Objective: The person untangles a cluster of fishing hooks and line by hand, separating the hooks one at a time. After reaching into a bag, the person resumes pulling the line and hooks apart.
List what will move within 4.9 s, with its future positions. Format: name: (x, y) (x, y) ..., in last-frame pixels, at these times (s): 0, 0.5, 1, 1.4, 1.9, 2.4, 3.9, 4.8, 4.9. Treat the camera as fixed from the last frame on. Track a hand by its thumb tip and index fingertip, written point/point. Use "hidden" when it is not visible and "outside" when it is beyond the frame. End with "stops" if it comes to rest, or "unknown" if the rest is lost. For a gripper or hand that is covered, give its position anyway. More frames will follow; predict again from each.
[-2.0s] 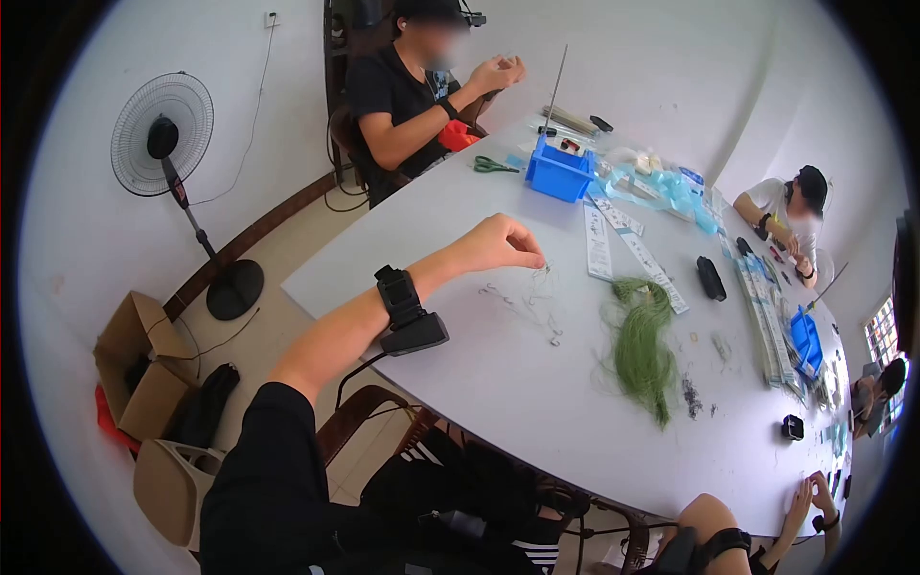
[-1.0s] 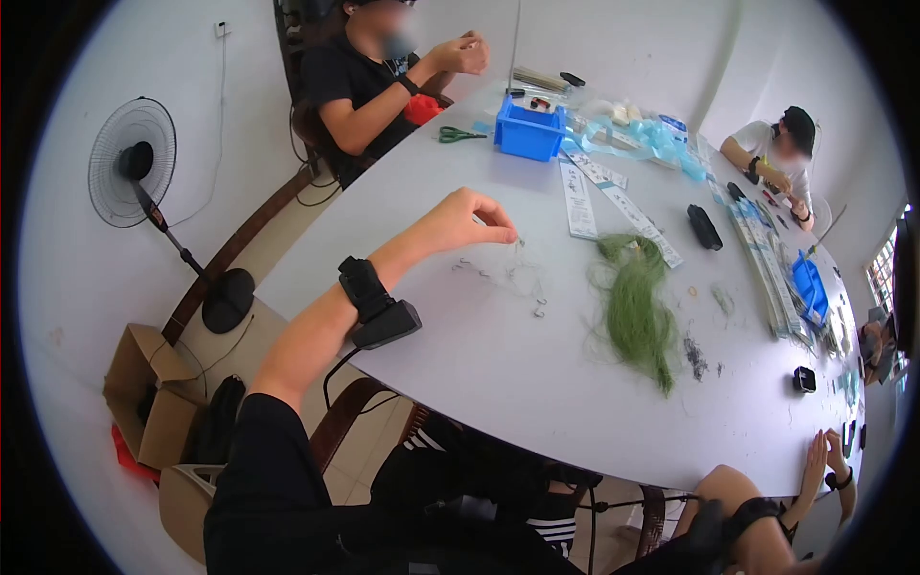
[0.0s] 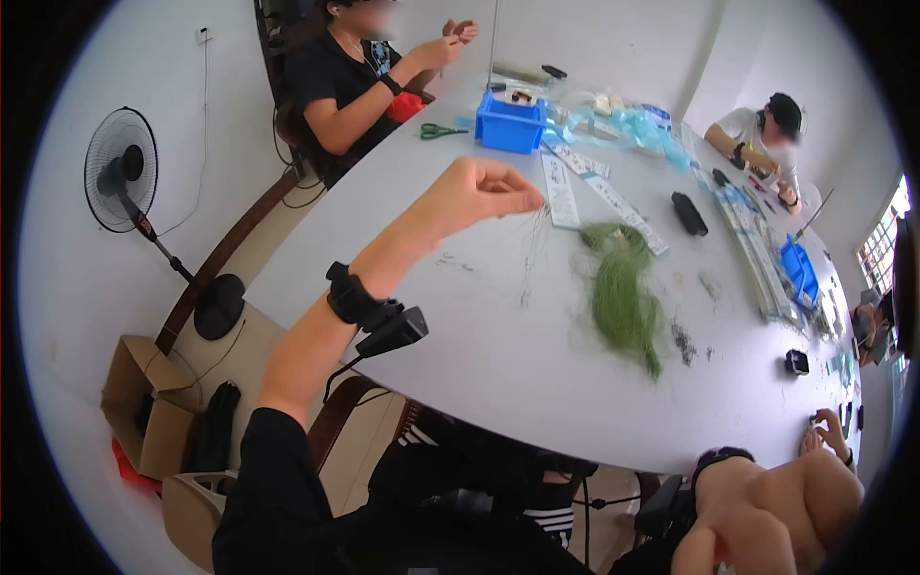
tangled cluster of fishing hooks and green line: (539, 239) (542, 256) (539, 263) (544, 261) (541, 261) (542, 262) (538, 258) (530, 242) (531, 244)
left hand: (539, 203)/(533, 206) (541, 233)/(531, 232) (540, 243)/(531, 244) (542, 232)/(528, 239) (546, 233)/(531, 239) (539, 224)/(530, 236) (541, 246)/(528, 248) (531, 213)/(525, 224) (532, 214)/(528, 226)

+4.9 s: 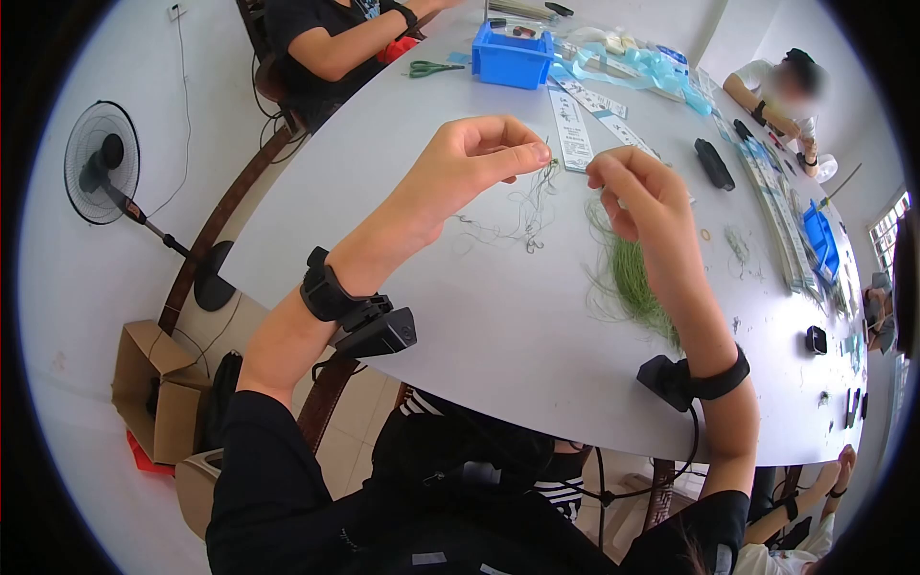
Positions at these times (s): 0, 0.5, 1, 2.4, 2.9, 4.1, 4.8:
tangled cluster of fishing hooks and green line: (543, 193) (550, 206) (556, 203) (557, 215) (559, 220) (555, 216) (565, 218)
left hand: (544, 153)/(539, 168) (559, 171)/(548, 179) (559, 172)/(545, 180) (559, 178)/(549, 172) (559, 187)/(557, 169) (557, 175)/(550, 170) (558, 186)/(548, 181)
right hand: (605, 160)/(594, 173) (571, 189)/(571, 188) (583, 182)/(588, 184) (582, 189)/(574, 193) (594, 177)/(575, 196) (577, 188)/(576, 185) (585, 181)/(584, 184)

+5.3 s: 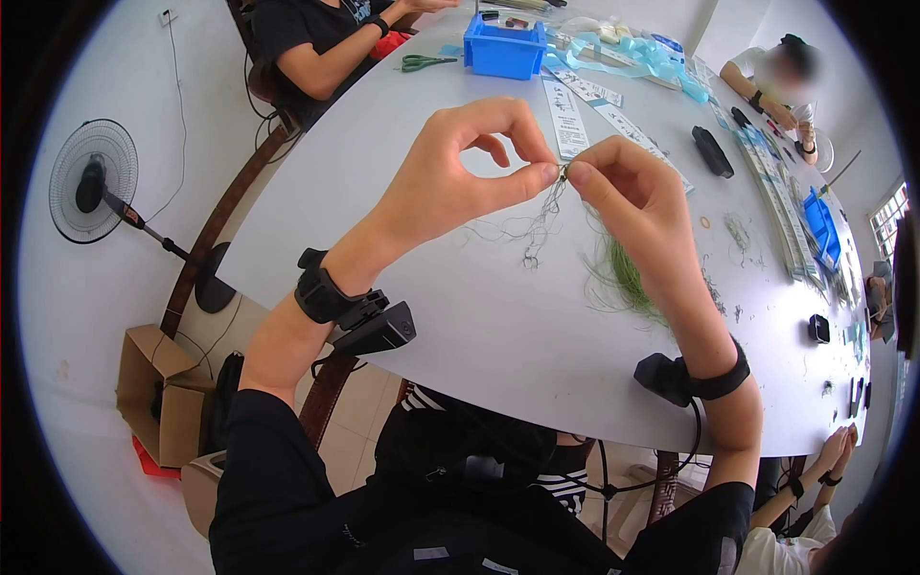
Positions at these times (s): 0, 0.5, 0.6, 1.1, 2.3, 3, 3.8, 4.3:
tangled cluster of fishing hooks and green line: (552, 206) (543, 190) (542, 187) (545, 200) (551, 210) (552, 213) (553, 223) (555, 234)
left hand: (549, 176)/(541, 169) (541, 153)/(529, 152) (541, 154)/(527, 154) (544, 154)/(536, 153) (542, 174)/(545, 165) (538, 176)/(543, 167) (536, 189)/(547, 181) (550, 212)/(548, 188)
right hand: (575, 175)/(575, 179) (592, 163)/(583, 176) (597, 160)/(586, 171) (569, 178)/(568, 174) (581, 188)/(584, 184) (581, 193)/(585, 190) (586, 200)/(594, 187) (593, 209)/(592, 197)

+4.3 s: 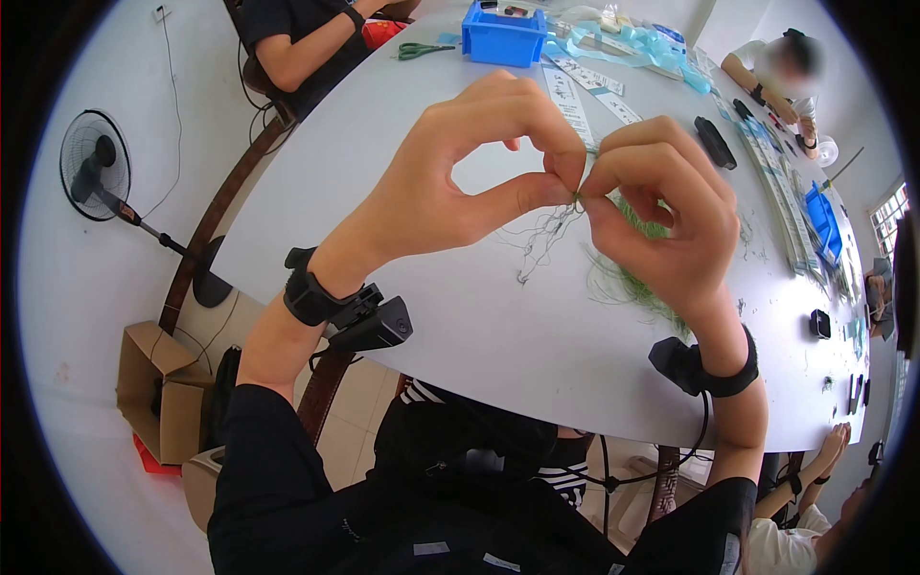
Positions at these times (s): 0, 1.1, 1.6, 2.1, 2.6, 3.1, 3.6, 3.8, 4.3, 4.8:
tangled cluster of fishing hooks and green line: (561, 224) (557, 226) (556, 224) (558, 223) (557, 222) (557, 228) (568, 204) (558, 211) (558, 222) (561, 228)
left hand: (554, 201)/(553, 176) (553, 201)/(555, 184) (552, 198)/(552, 182) (550, 197)/(550, 181) (551, 202)/(549, 183) (551, 204)/(552, 185) (547, 184)/(546, 158) (544, 187)/(550, 164) (564, 202)/(550, 177) (565, 212)/(546, 184)
right hand: (600, 199)/(600, 185) (600, 195)/(606, 178) (591, 204)/(596, 188) (588, 202)/(598, 188) (604, 185)/(616, 174) (586, 206)/(596, 192) (599, 181)/(612, 172) (592, 189)/(605, 182) (590, 203)/(588, 190) (611, 202)/(611, 184)

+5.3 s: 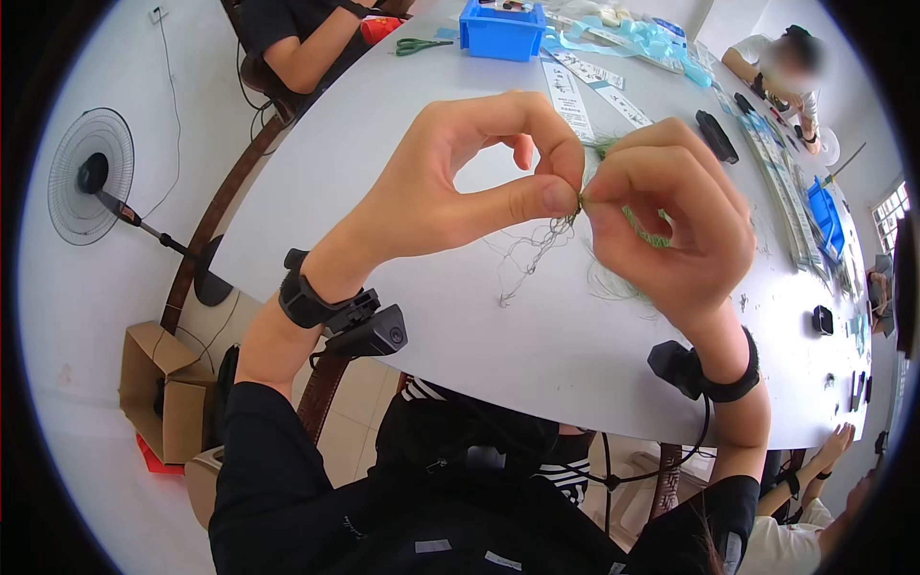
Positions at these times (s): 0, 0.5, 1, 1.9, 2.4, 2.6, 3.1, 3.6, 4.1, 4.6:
left hand: (571, 206)/(562, 187) (572, 202)/(563, 177) (555, 200)/(554, 185) (559, 220)/(533, 184) (563, 226)/(555, 190) (563, 227)/(552, 190) (554, 197)/(546, 174) (565, 216)/(545, 182) (569, 204)/(546, 181) (563, 209)/(541, 179)

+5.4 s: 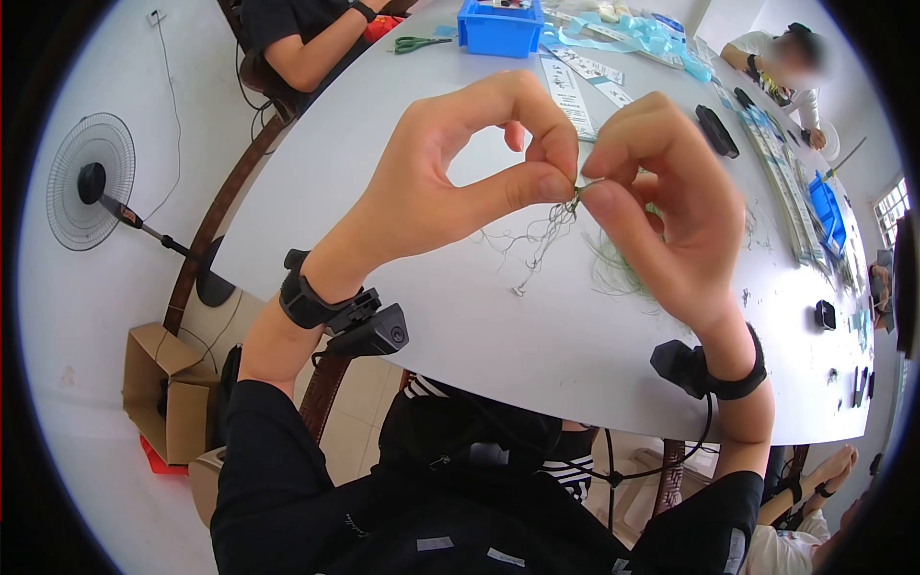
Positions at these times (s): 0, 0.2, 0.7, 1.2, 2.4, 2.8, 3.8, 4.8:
tangled cluster of fishing hooks and green line: (558, 221) (563, 222) (566, 229) (564, 225) (548, 203) (522, 176) (507, 198) (512, 196)
left hand: (566, 200)/(546, 172) (568, 200)/(553, 174) (570, 200)/(562, 177) (566, 202)/(547, 177) (553, 169)/(538, 162) (529, 133)/(514, 135) (517, 159)/(506, 160) (514, 164)/(501, 167)
right hand: (597, 188)/(604, 170) (593, 193)/(594, 173) (590, 195)/(590, 181) (597, 194)/(598, 177) (575, 163)/(573, 185) (558, 112)/(533, 137) (524, 166)/(525, 178) (527, 164)/(527, 172)

